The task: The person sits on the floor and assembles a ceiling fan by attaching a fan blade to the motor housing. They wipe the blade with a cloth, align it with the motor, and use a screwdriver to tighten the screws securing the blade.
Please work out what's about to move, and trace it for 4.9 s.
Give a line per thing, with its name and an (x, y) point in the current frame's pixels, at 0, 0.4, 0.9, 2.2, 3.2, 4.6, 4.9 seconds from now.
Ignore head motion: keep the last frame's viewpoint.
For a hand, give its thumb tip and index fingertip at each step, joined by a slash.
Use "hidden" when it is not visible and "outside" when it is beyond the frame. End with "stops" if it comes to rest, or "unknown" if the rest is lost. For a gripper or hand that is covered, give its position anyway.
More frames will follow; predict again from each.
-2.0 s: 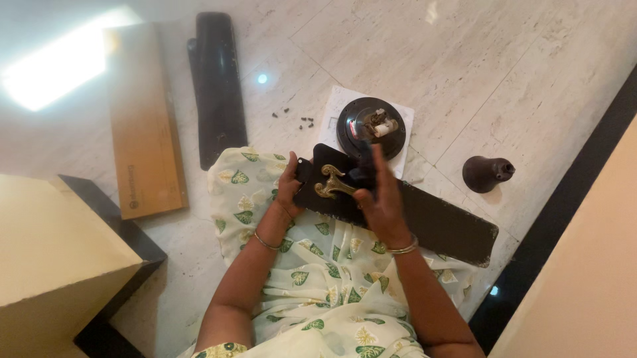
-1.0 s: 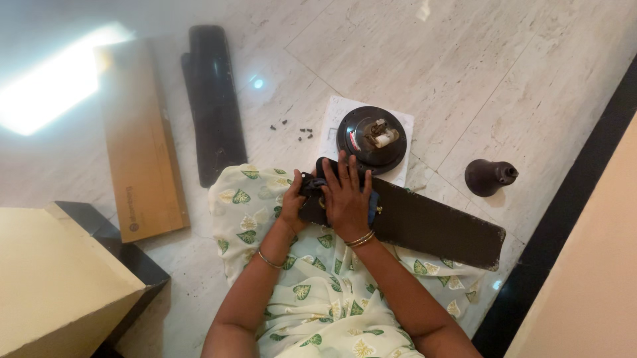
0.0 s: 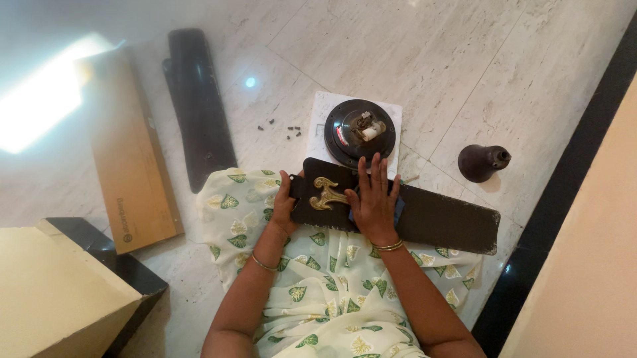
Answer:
dark fan blade with gold ornament: (396, 208) (395, 209) (395, 210) (415, 218) (376, 219) (393, 221) (391, 218)
dark blue cloth: (390, 208) (410, 212) (443, 217) (547, 247) (441, 234) (356, 220) (391, 223)
left hand: (281, 172)/(315, 165) (281, 173)/(314, 167) (282, 173)/(315, 168) (283, 175)/(294, 158) (284, 185)/(292, 155) (295, 182)/(311, 159) (295, 181)/(311, 159)
right hand: (347, 190)/(363, 159) (380, 192)/(399, 166) (436, 197)/(458, 179) (612, 255)/(566, 247) (469, 197)/(447, 218) (346, 195)/(358, 168) (381, 202)/(398, 176)

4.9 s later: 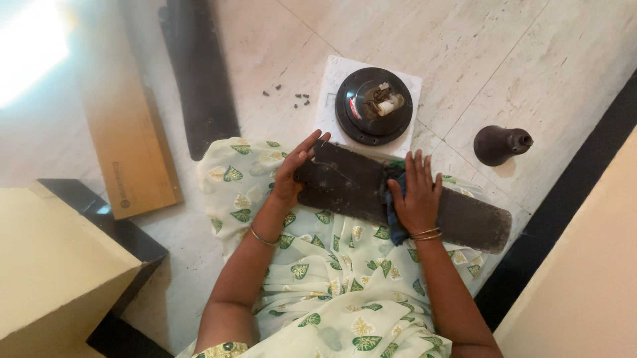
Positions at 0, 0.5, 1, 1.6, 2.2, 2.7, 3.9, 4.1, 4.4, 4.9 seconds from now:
dark fan blade with gold ornament: (400, 197) (405, 197) (405, 200) (405, 201) (404, 197) (420, 178) (322, 152) (256, 145) (334, 154) (246, 112)
dark blue cloth: (398, 202) (443, 206) (479, 212) (492, 221) (499, 224) (499, 233) (504, 225) (501, 218) (493, 216) (458, 199)
left hand: (302, 153)/(320, 131) (311, 156)/(323, 131) (321, 161)/(322, 131) (324, 163)/(324, 135) (316, 151)/(324, 132) (369, 179)/(373, 168) (304, 186)/(279, 114) (302, 204)/(280, 119) (358, 175)/(284, 95) (292, 134)/(305, 87)
right hand: (390, 181)/(409, 154) (442, 189)/(462, 171) (481, 195)/(500, 185) (510, 204)/(513, 203) (519, 206)/(515, 212) (523, 210)/(514, 219) (560, 216)/(528, 202) (555, 209)/(525, 194) (541, 204)/(517, 192) (488, 179)/(471, 174)

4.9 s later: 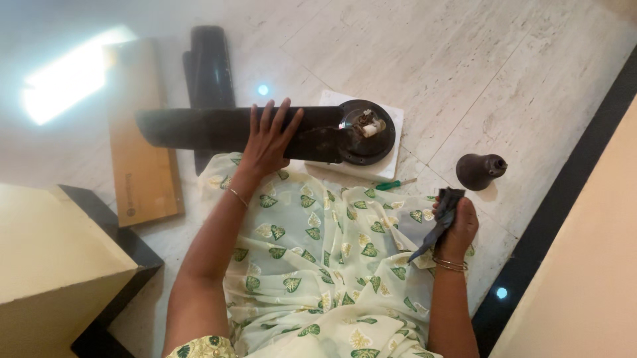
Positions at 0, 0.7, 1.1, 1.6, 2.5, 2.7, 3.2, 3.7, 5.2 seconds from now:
dark fan blade with gold ornament: (244, 130) (229, 137) (229, 142) (225, 147) (228, 150) (228, 149) (228, 151) (230, 152) (236, 156)
dark blue cloth: (441, 219) (418, 184) (412, 182) (411, 182) (404, 179) (409, 170) (409, 151) (409, 128) (382, 145)
round black fan motor housing: (363, 131) (363, 131) (363, 131) (363, 131) (363, 131) (355, 135) (357, 138) (356, 135) (369, 146)
left hand: (286, 153)/(301, 111) (271, 159)/(285, 110) (275, 165)/(286, 115) (277, 168)/(284, 117) (273, 167)/(283, 113) (274, 166)/(282, 112) (277, 168)/(283, 114) (278, 166)/(280, 111) (282, 168)/(286, 115)
right hand: (467, 200)/(452, 196) (439, 163)/(436, 168) (430, 164)/(430, 167) (428, 164)/(429, 166) (419, 153)/(420, 147) (360, 133)/(380, 122) (360, 141)/(368, 122) (361, 98)/(364, 96) (336, 162)/(334, 146)

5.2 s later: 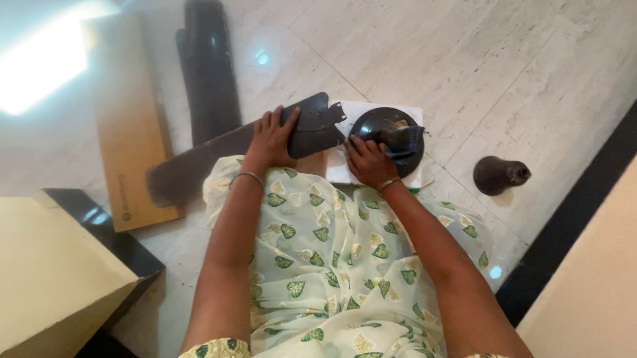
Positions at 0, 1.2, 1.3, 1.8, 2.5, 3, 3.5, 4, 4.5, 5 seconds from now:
dark blue cloth: (400, 141) (444, 187) (444, 187) (445, 184) (447, 183) (445, 183) (449, 185) stops
small dark screw: hidden (280, 110) (280, 110) (280, 110) (281, 105) (281, 102) (294, 98) (310, 94) hidden hidden
left hand: (292, 164)/(297, 108) (294, 178)/(309, 124) (294, 179)/(310, 125) (304, 171)/(308, 120) (285, 113)/(281, 109) (279, 104)/(279, 101) (286, 100)/(289, 98) (310, 99)/(310, 98) (347, 132)/(351, 131) (348, 132)/(350, 131)
right hand: (349, 158)/(348, 142) (449, 169)/(452, 165) (449, 169)/(452, 165) (446, 169)/(448, 166) (445, 170)/(447, 166) stops

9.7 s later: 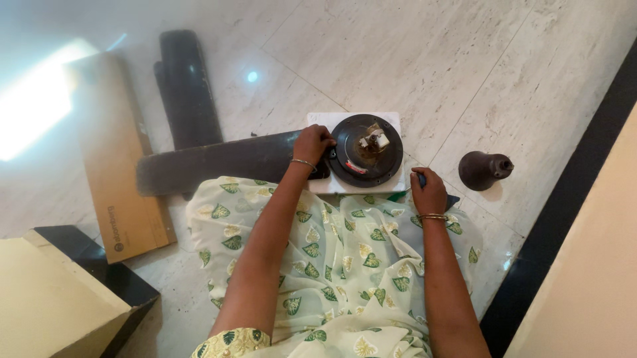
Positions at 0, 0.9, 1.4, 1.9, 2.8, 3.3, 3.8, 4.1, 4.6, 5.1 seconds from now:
dark blue cloth: (425, 184) (425, 181) (424, 181) (423, 183) (424, 182) (425, 182) (424, 180) (424, 180) (436, 188) (391, 160)
left hand: (334, 143)/(328, 141) (331, 144)/(327, 138) (317, 138)/(324, 123) (283, 134)/(267, 132) (304, 134)/(307, 127) (331, 148)/(333, 144) (330, 149)/(334, 148) (329, 148)/(330, 146) (317, 176)/(315, 135) (299, 183)/(290, 133)
right hand: (413, 173)/(415, 170) (412, 171)/(414, 167) (411, 172)/(413, 169) (412, 174)/(414, 171) (411, 173)/(414, 170) (411, 172)/(413, 170) (411, 171)/(413, 169) (411, 171)/(413, 169) (409, 168)/(403, 153) (336, 150)/(337, 147)

